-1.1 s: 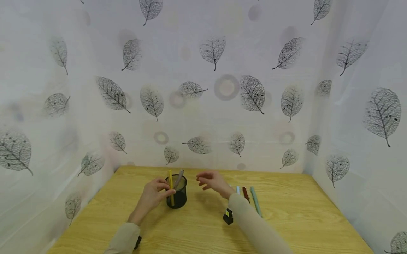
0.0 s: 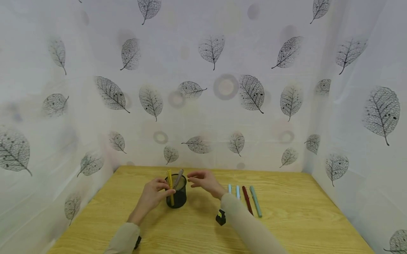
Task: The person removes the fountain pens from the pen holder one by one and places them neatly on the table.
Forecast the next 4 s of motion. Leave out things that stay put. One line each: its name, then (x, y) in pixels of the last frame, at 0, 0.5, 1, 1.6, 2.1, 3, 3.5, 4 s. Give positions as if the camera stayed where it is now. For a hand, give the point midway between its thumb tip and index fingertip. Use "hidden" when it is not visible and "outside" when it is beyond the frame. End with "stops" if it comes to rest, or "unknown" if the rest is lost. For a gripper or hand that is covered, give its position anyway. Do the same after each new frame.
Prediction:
pale pinkish-gray fountain pen: (177, 181) (177, 181) (177, 181) (176, 183) (177, 183) (185, 178) (189, 173) (195, 176)
right hand: (188, 178) (185, 178) (182, 177) (177, 177) (179, 174) (188, 162) (196, 156) (199, 161)

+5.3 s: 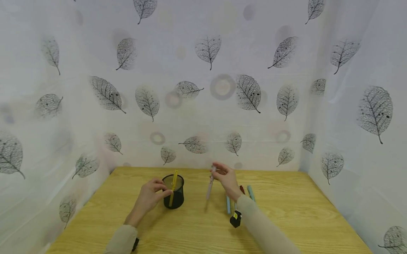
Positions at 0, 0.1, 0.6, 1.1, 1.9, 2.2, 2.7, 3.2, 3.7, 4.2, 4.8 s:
pale pinkish-gray fountain pen: (211, 183) (212, 184) (218, 186) (225, 187) (235, 187) (239, 186) (244, 186) (247, 186) (252, 186) (257, 188) (261, 189)
right hand: (212, 169) (213, 170) (217, 172) (223, 173) (232, 173) (235, 172) (241, 172) (244, 171) (249, 172) (253, 174) (257, 175)

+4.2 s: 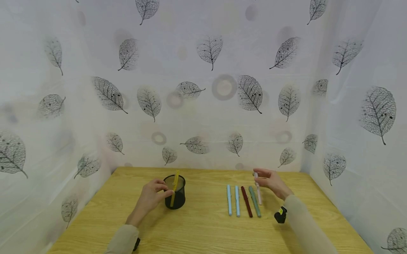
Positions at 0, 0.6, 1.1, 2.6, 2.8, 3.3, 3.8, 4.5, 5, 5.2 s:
pale pinkish-gray fountain pen: (258, 188) (262, 190) (264, 195) (263, 201) stops
right hand: (255, 175) (258, 175) (259, 181) (257, 190) (257, 190) (257, 190) (258, 187) (255, 179) (248, 178) (243, 178)

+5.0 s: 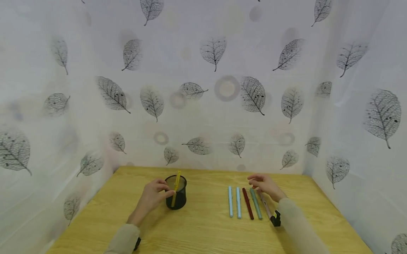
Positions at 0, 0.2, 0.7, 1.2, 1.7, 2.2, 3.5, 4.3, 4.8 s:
right hand: (249, 179) (245, 180) (236, 178) (225, 181) (215, 181) (203, 181) (183, 178) (176, 178) (175, 178)

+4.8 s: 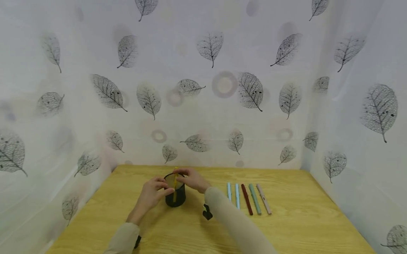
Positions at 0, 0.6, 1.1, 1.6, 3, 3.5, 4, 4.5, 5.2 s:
yellow fountain pen: (175, 185) (182, 178) (187, 169) (192, 174) (207, 186) (219, 186) (230, 185) (239, 187) (248, 187)
right hand: (173, 176) (180, 167) (188, 159) (193, 161) (204, 172) (214, 173) (225, 172) (232, 173) (243, 174)

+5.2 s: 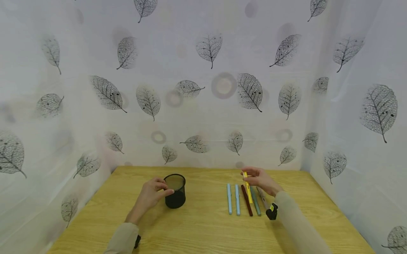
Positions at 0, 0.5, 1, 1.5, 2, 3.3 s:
yellow fountain pen: (248, 188) (254, 188) (260, 189) (266, 191) (270, 197) (271, 198)
right hand: (242, 175) (249, 176) (254, 177) (261, 179) (264, 184) (265, 190)

